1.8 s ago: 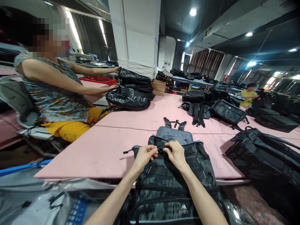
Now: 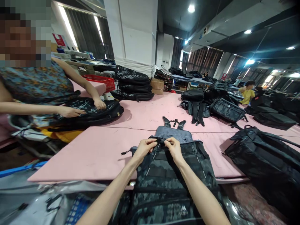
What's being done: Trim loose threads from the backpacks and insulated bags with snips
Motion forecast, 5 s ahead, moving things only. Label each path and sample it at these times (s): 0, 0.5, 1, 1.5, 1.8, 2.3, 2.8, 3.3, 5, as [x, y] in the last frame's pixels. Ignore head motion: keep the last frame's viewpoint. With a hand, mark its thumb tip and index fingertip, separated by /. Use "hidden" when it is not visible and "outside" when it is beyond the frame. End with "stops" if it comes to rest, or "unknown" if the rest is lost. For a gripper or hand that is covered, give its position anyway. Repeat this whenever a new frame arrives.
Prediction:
grey-black camouflage backpack: [172, 184] [173, 184] [173, 185] [173, 185] [173, 186] [173, 186] [173, 186] [172, 184] [147, 166]
small metal thread snips: [169, 142] [169, 142] [155, 151] [154, 151] [153, 150] [155, 145] [152, 147] [184, 131] [215, 179]
left hand: [159, 144]/[160, 141] [143, 147]/[143, 145] [147, 151]/[145, 149] [147, 151]/[145, 149] [147, 151]/[145, 149] [146, 152]/[145, 149] [146, 153]/[145, 148] [145, 153]/[148, 151] [111, 157]/[128, 146]
right hand: [164, 142]/[164, 142] [166, 143]/[166, 142] [156, 152]/[156, 150] [156, 152]/[156, 151] [154, 152]/[155, 151] [150, 147]/[151, 145] [149, 148]/[150, 150] [178, 129]/[177, 130] [207, 174]/[210, 179]

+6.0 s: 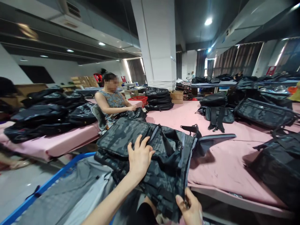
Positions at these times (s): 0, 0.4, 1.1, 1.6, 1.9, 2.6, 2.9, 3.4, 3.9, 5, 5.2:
grey-black camouflage backpack: [148, 159] [147, 163] [132, 160] [137, 158] [136, 157] [134, 156] [134, 155] [137, 157] [137, 158] [132, 159] [136, 160]
small metal thread snips: [186, 202] [177, 191] [156, 166] [165, 164] [162, 158] [155, 152] [155, 153] [158, 154] [162, 151] [154, 133] [155, 135]
left hand: [152, 151]/[152, 152] [149, 151]/[150, 155] [136, 152]/[138, 160] [147, 154]/[148, 153] [146, 151]/[148, 156] [145, 153]/[146, 156] [142, 151]/[143, 157] [148, 137]/[150, 137] [148, 133]/[149, 136] [138, 131]/[137, 135] [109, 147]/[112, 149]

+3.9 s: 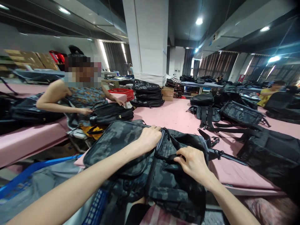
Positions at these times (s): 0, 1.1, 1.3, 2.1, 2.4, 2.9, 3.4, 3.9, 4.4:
grey-black camouflage backpack: [149, 167] [145, 169] [146, 169] [149, 162] [149, 161] [147, 164] [146, 164] [146, 164] [143, 165]
small metal thread snips: [177, 157] [164, 137] [165, 138] [164, 149] [155, 152] [138, 159] [137, 161] [137, 160] [134, 170]
left hand: [157, 136]/[158, 139] [151, 136]/[149, 140] [118, 160]/[120, 160] [132, 141]/[116, 142] [132, 145]/[117, 146] [132, 148]/[117, 149] [132, 149]/[117, 151] [132, 149]/[117, 150] [133, 152]/[119, 148]
right hand: [177, 156]/[178, 155] [165, 139]/[168, 140] [166, 139]/[168, 138] [163, 150]/[163, 149] [156, 153]/[157, 152] [142, 159]/[143, 157] [142, 160]/[143, 158] [142, 160]/[143, 158] [132, 162]/[130, 160]

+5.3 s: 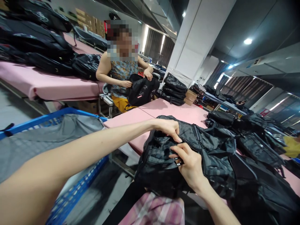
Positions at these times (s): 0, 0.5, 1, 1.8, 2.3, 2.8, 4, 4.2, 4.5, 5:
grey-black camouflage backpack: [185, 159] [183, 162] [187, 188] [187, 188] [184, 187] [185, 187] [187, 192] stops
small metal thread snips: [178, 161] [213, 151] [195, 185] [170, 165] [161, 165] [162, 165] [181, 166] [180, 172] [181, 169] [181, 167]
left hand: [183, 144]/[170, 135] [177, 159]/[167, 154] unknown
right hand: [176, 156]/[170, 153] [202, 146]/[200, 142] [190, 178]/[182, 171] [173, 165]/[171, 162] [165, 165]/[163, 163] [166, 165]/[164, 162] [182, 166]/[179, 163] [182, 172]/[179, 170] [185, 169]/[181, 166] [183, 167]/[181, 166]

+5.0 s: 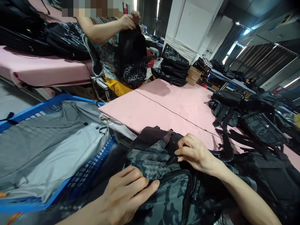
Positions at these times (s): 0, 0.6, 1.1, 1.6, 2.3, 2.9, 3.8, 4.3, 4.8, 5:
grey-black camouflage backpack: [180, 186] [181, 186] [179, 182] [179, 179] [182, 179] [191, 187] [190, 187] [189, 186] [189, 186] [186, 185]
small metal thread snips: [175, 158] [175, 159] [176, 141] [158, 138] [170, 129] [195, 159] [207, 159] [191, 168] [187, 164] [188, 164]
left hand: [141, 191]/[158, 185] [140, 188]/[158, 184] [142, 148]/[146, 142] [146, 135]/[143, 142] [137, 134]/[141, 123] [160, 195]/[173, 190] [160, 189]/[168, 187] [157, 188]/[166, 189] [168, 187]/[168, 188] [173, 166]/[172, 170]
right hand: [178, 158]/[175, 157] [177, 161]/[174, 157] [175, 144]/[173, 139] [162, 138]/[161, 136] [170, 133]/[169, 130] [196, 162]/[194, 158] [204, 155]/[200, 155] [192, 170]/[190, 165] [190, 167]/[189, 162] [192, 167]/[190, 164]

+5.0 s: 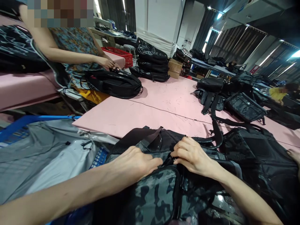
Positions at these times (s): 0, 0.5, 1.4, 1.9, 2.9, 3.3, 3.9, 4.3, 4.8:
small metal thread snips: [171, 159] [180, 159] [180, 165] [179, 164] [171, 161] [169, 162] [167, 160] [168, 155] [195, 148]
left hand: [153, 166]/[154, 169] [161, 165]/[159, 170] [161, 164]/[161, 166] [156, 165]/[155, 172] [154, 164]/[151, 173] [157, 170]/[144, 174] unknown
right hand: [174, 161]/[173, 158] [183, 162]/[182, 160] [183, 168]/[182, 165] [181, 167]/[180, 164] [173, 163]/[173, 160] [170, 164]/[171, 162] [169, 162]/[169, 160] [171, 156]/[170, 154] [198, 151]/[197, 146]

